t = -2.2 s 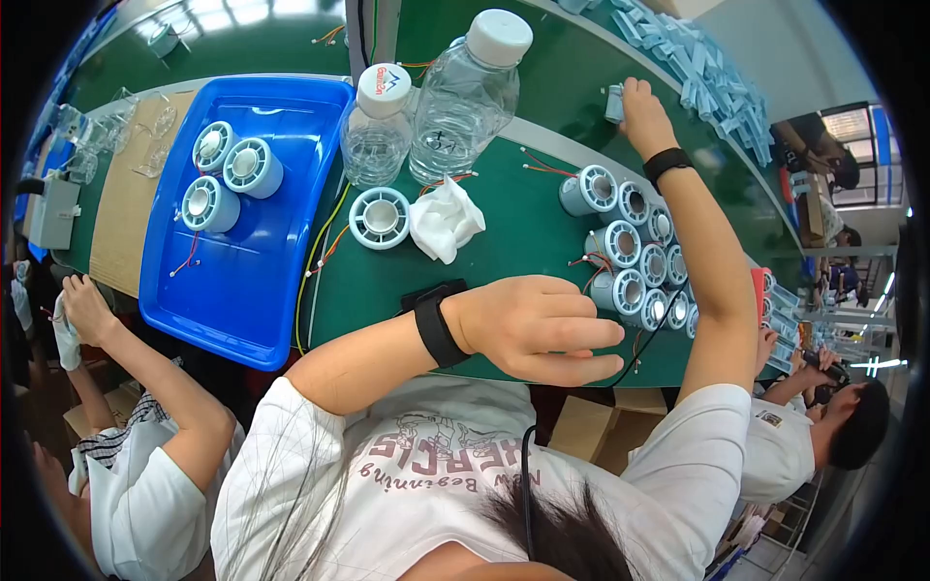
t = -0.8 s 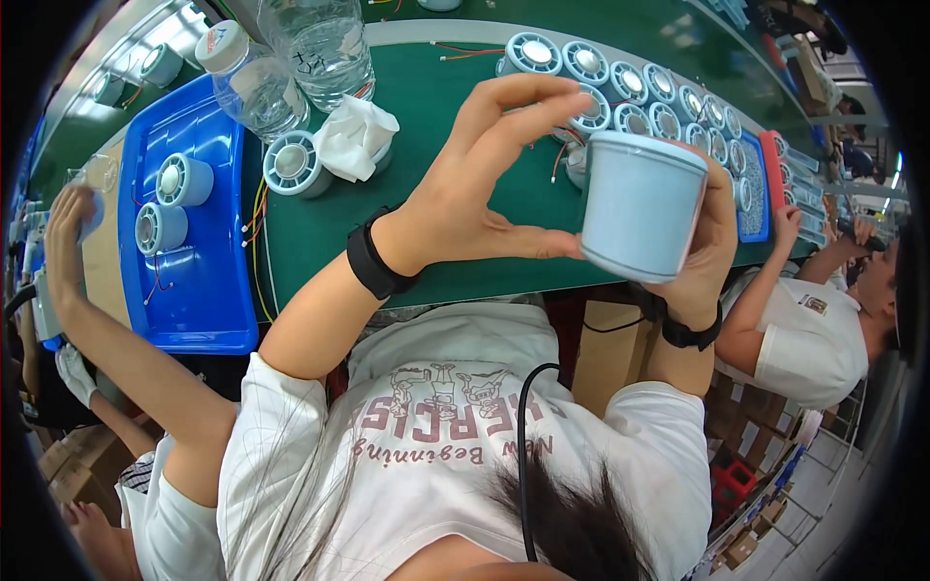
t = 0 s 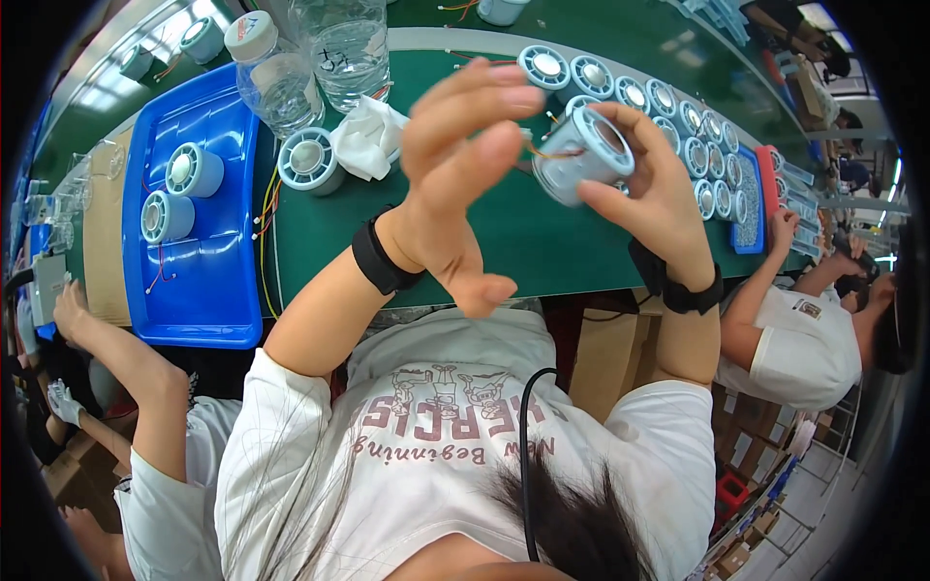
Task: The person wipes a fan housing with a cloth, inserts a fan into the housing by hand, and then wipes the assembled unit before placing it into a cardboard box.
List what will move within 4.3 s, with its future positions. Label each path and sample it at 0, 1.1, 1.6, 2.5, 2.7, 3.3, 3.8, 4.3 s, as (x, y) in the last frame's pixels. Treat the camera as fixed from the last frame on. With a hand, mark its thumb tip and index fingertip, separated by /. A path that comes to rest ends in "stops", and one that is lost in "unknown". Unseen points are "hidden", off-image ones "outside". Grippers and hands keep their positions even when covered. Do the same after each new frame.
light blue cylindrical fan unit: (584, 154) (539, 104) stops
light blue cylindrical fan unit: hidden (553, 13) outside (599, 203) (587, 194) (581, 202) (588, 183) (553, 165)
left hand: (524, 267)/(503, 130) (527, 197)/(548, 171) (523, 160)/(511, 110) (556, 232)/(608, 141) (560, 234)/(586, 108) (555, 241)/(578, 111) (537, 223)/(611, 178) (544, 165)/(583, 105)
right hand: (577, 195)/(588, 112) (559, 31)/(560, 14) (594, 15)/outside (612, 267)/(676, 163) (572, 269)/(639, 153) (547, 275)/(628, 150) (565, 221)/(616, 144) (561, 190)/(581, 129)

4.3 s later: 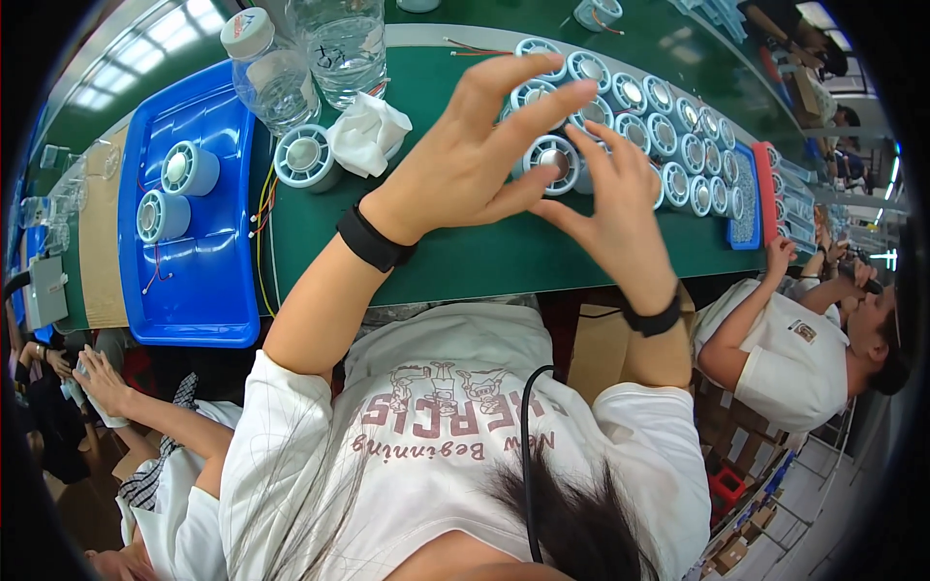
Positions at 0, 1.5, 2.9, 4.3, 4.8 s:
light blue cylindrical fan unit: (597, 13) (614, 160) (734, 234) stops
light blue cylindrical fan unit: hidden hidden (622, 17) (609, 151) (613, 230)
left hand: (543, 163)/(584, 103) (557, 201)/(570, 78) (543, 190)/(607, 200) (566, 189)/(563, 81) (573, 247)/(625, 183)
right hand: (559, 187)/(580, 127) (608, 213)/(638, 101) (724, 223)/(755, 237) (599, 177)/(625, 75) (656, 239)/(655, 219)

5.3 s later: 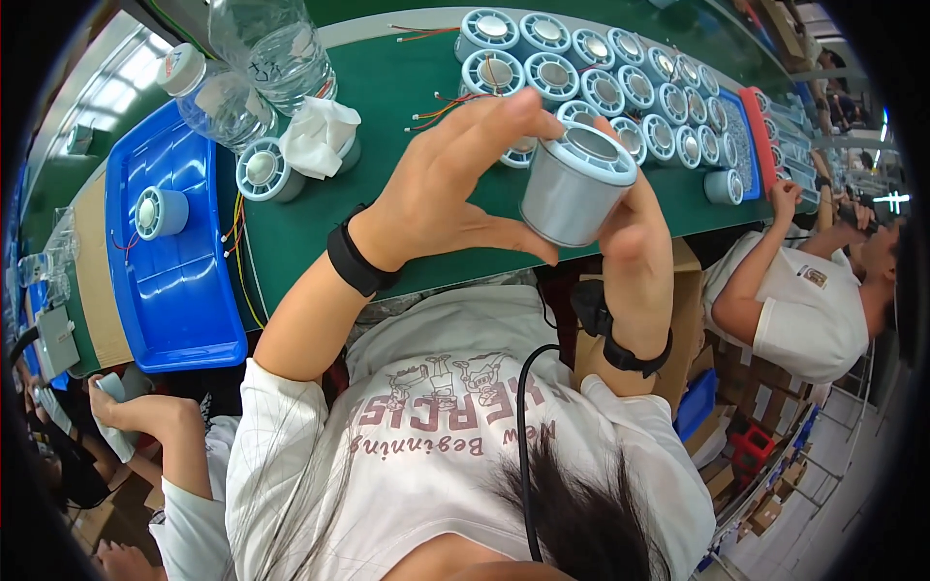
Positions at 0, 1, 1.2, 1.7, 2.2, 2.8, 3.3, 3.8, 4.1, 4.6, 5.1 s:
light blue cylindrical fan unit: (577, 184) (709, 183) stops
light blue cylindrical fan unit: hidden hidden hidden outside outside (533, 135) (526, 122) (519, 122) (656, 168) (684, 184) (689, 184)
left hand: (549, 251)/(558, 111) (489, 263)/(521, 103) (486, 259)/(520, 105) (489, 258)/(529, 138) (525, 215)/(543, 151) (535, 180)/(521, 58) (532, 208)/(508, 62) (529, 182)/(464, 72) (457, 302)/(387, 211) (444, 239)/(409, 153) (450, 213)/(420, 134)
right hand: (634, 219)/(606, 132) (702, 181)/(729, 189) (726, 141)/(743, 143) outside outside (546, 188)/(558, 51) (544, 216)/(614, 44) (579, 142)/(509, 86) (679, 187)/(647, 132) (663, 184)/(708, 189) (678, 194)/(727, 198)

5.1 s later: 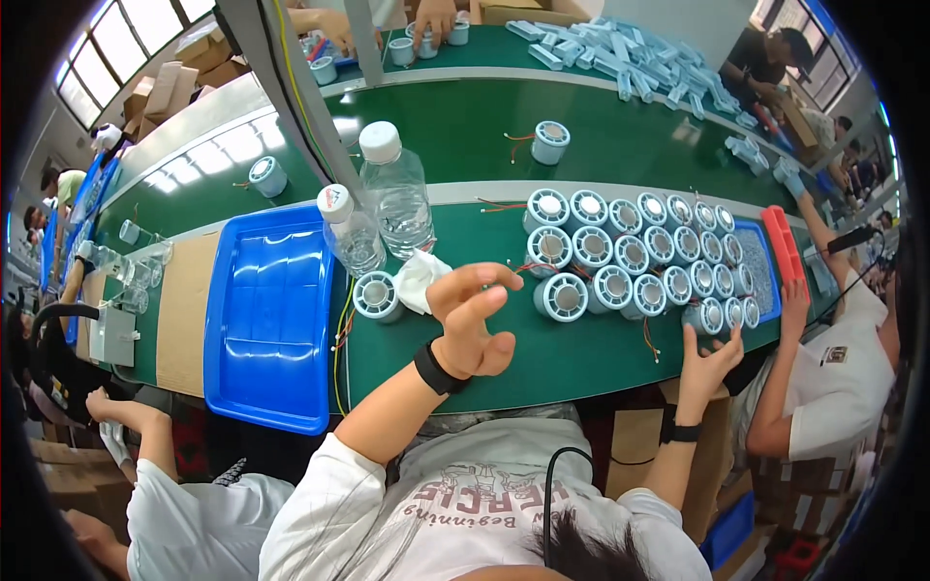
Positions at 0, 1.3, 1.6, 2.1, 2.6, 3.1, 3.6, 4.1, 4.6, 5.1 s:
light blue cylindrical fan unit: hidden (534, 118) (559, 253) (571, 292) (580, 302) (591, 302) (678, 316) (676, 307) stops
left hand: (512, 338)/(499, 287) (525, 270)/(500, 229) (549, 292)/(508, 202) (556, 323)/(543, 239) (567, 343)/(507, 208) (569, 350)/(568, 268) (548, 344)/(542, 302) (530, 313)/(520, 264) (540, 311)/(552, 283) (532, 274)/(506, 219)
right hand: (698, 321)/(741, 314) (560, 144)/(544, 89) (576, 296)/(571, 205) (598, 333)/(638, 267) (588, 336)/(605, 265) (572, 334)/(605, 256) (660, 326)/(704, 306) (643, 217)/(645, 184) (523, 131)/(510, 107) (538, 144)/(527, 94)

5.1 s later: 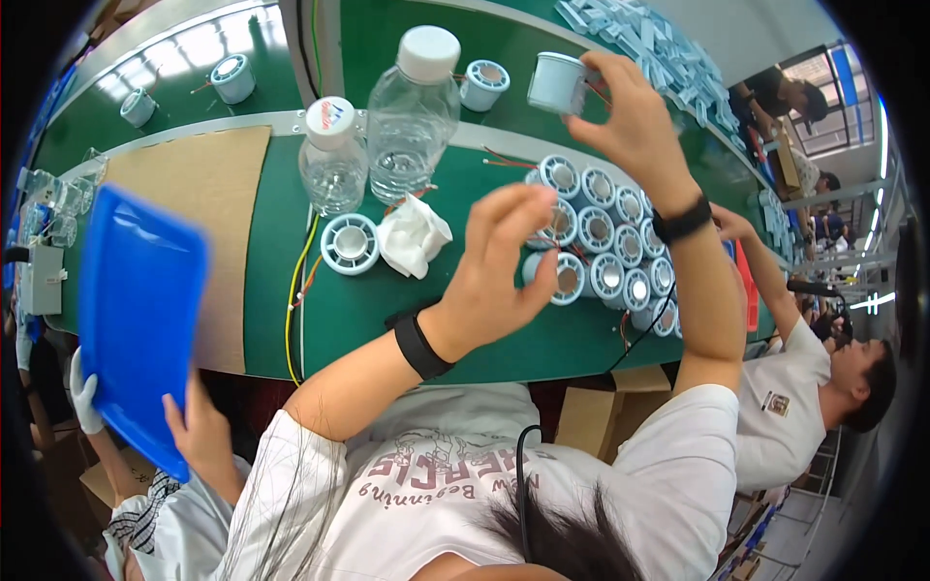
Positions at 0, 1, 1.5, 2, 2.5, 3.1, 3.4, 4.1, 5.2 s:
light blue cylindrical fan unit: (558, 83) (615, 320) (618, 358) (628, 327) (640, 328) stops
light blue cylindrical fan unit: hidden hidden hidden hidden (637, 177) (627, 118) (624, 103) (618, 331) (624, 328)
left hand: (551, 258)/(557, 197) (553, 321)/(608, 253) (552, 399)/(602, 272) (550, 352)/(580, 252) (550, 325)/(574, 243) (552, 294)/(573, 248) (545, 269)/(562, 220) (567, 344)/(608, 265) (564, 379)/(628, 335)
right hand: (577, 114)/(587, 60) (592, 367)/(627, 285) (643, 380)/(602, 308) (607, 327)/(642, 315) (693, 286)/(709, 266) (598, 114)/(599, 105) (620, 113)/(633, 92) (588, 369)/(671, 276) (577, 372)/(605, 290)

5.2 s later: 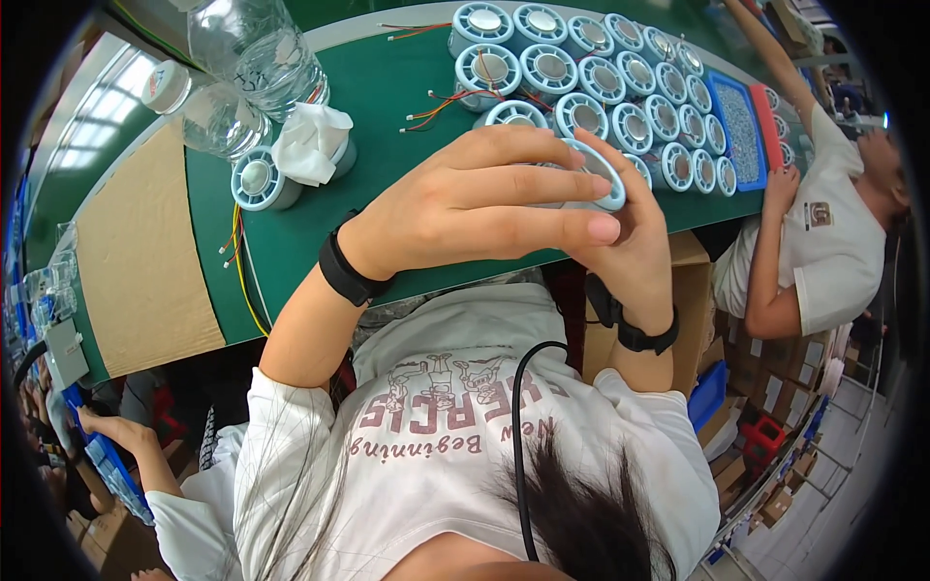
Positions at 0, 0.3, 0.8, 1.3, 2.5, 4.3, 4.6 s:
light blue cylindrical fan unit: hidden hidden hidden outside (595, 116) (551, 210) (530, 193)
left hand: (540, 265)/(598, 187) (489, 258)/(532, 119) (525, 164)/(523, 92) (506, 168)/(526, 131) (515, 177)/(530, 116) (534, 280)/(573, 184) (488, 135)/(469, 29)
right hand: (553, 252)/(577, 141) (561, 220)/(620, 164) (608, 183)/(668, 123) outside (588, 171)/(647, 70) (520, 267)/(560, 160) (513, 228)/(543, 156)

